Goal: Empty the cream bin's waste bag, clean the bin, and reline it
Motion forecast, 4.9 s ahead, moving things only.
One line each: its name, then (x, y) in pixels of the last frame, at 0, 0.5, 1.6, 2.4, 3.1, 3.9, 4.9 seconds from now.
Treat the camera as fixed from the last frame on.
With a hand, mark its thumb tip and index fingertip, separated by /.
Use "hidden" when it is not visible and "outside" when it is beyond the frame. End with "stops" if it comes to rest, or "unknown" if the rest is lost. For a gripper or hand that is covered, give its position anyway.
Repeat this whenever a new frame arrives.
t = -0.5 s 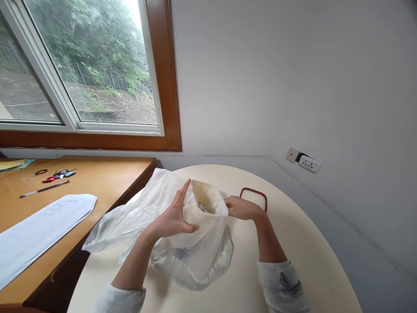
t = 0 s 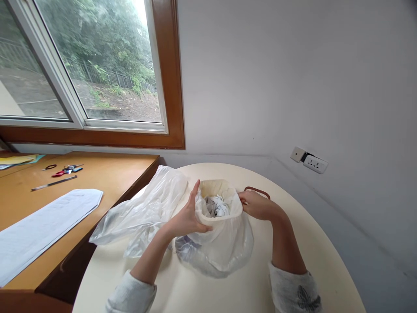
white plastic bag with paper waste: (218, 230) (218, 231) (218, 233) (219, 232) (216, 223) (219, 216) (225, 233)
right hand: (245, 206)/(243, 211) (247, 205)/(246, 210) (250, 209)/(256, 211) (244, 210)/(249, 212) (245, 200)/(249, 203) (265, 193)/(267, 191) (320, 227)/(312, 221)

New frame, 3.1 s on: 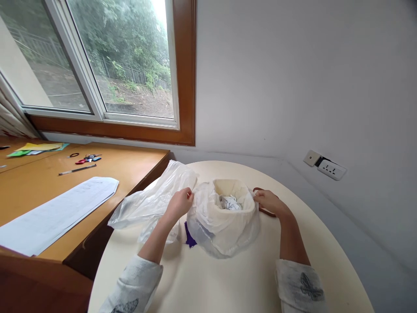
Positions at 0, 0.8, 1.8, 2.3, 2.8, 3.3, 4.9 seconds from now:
white plastic bag with paper waste: (225, 219) (230, 212) (237, 229) (242, 234) (224, 253) (223, 244) hidden
cream plastic bin: (231, 210) (231, 210) (231, 210) (231, 210) (231, 210) (231, 210) (238, 229)
left hand: (194, 194)/(193, 200) (181, 187)/(178, 191) (158, 211)/(163, 211) (149, 215)/(146, 222) (169, 249)/(171, 258) (212, 284)/(218, 274) (241, 244)/(243, 226)
right hand: (255, 200)/(259, 202) (278, 194)/(279, 192) (337, 233)/(328, 226) (365, 259)/(351, 259) outside outside unknown

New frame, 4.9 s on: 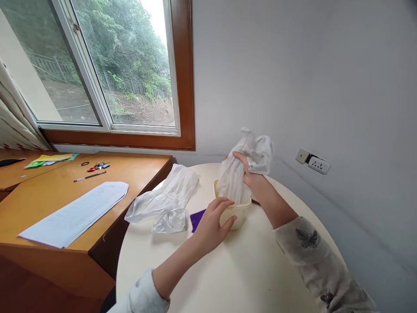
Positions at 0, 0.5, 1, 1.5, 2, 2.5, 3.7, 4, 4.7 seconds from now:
white plastic bag with paper waste: hidden hidden (262, 138) (246, 192) (229, 227) (226, 231) (215, 243) (217, 240) (221, 229)
cream plastic bin: (233, 207) (233, 205) (230, 191) (228, 186) stops
left hand: (235, 217)/(236, 206) (230, 205)/(238, 202) (228, 191)/(234, 190) (245, 200)/(236, 173) (235, 218)/(237, 219) (216, 224)/(216, 224) (209, 231)/(214, 236) (206, 231)/(221, 220) (202, 226)/(212, 223)

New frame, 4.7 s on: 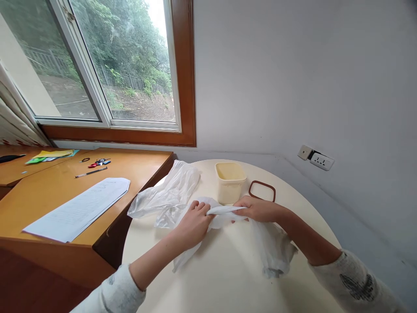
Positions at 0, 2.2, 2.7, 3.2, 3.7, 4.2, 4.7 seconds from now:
white plastic bag with paper waste: (225, 224) (243, 252) (238, 283) (240, 261) (244, 246) (238, 237) (235, 233)
left hand: (206, 221)/(215, 218) (226, 205)/(243, 237) (248, 262)/(231, 255) (242, 242)/(244, 248) (222, 206)/(242, 211) (228, 211)/(234, 216) (233, 219)/(232, 222)

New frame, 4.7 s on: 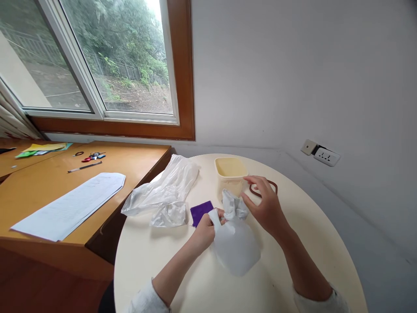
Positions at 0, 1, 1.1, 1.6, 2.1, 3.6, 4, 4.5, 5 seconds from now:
left hand: (234, 222)/(232, 223) (226, 214)/(229, 215) (226, 213)/(229, 214) (225, 214)/(227, 216) (224, 214)/(227, 216) (226, 218)/(228, 218) stops
right hand: (247, 194)/(244, 181) (230, 229)/(225, 234) (231, 229)/(226, 234) (232, 228)/(235, 235) (231, 228)/(239, 231) (232, 229)/(236, 233) stops

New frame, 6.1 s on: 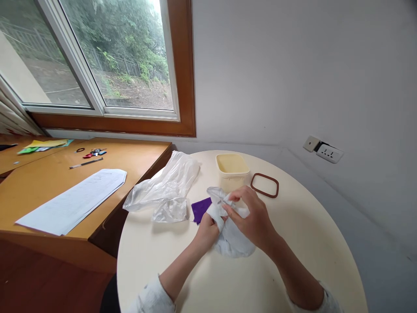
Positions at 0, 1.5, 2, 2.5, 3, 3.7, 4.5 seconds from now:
white plastic bag with paper waste: (231, 229) (223, 224) (224, 227) (219, 230) (245, 229) (255, 160) (254, 161)
left hand: (228, 218)/(228, 217) (223, 208)/(220, 217) (221, 214)/(219, 223) (217, 207)/(216, 204) (206, 197)/(208, 205) (215, 206)/(218, 210) (214, 207)/(218, 211)
right hand: (227, 208)/(227, 207) (229, 203)/(226, 205) (231, 207)/(226, 210) (218, 225)/(215, 194) (245, 209)/(249, 210) (260, 154)/(260, 154) (262, 186)/(260, 183)

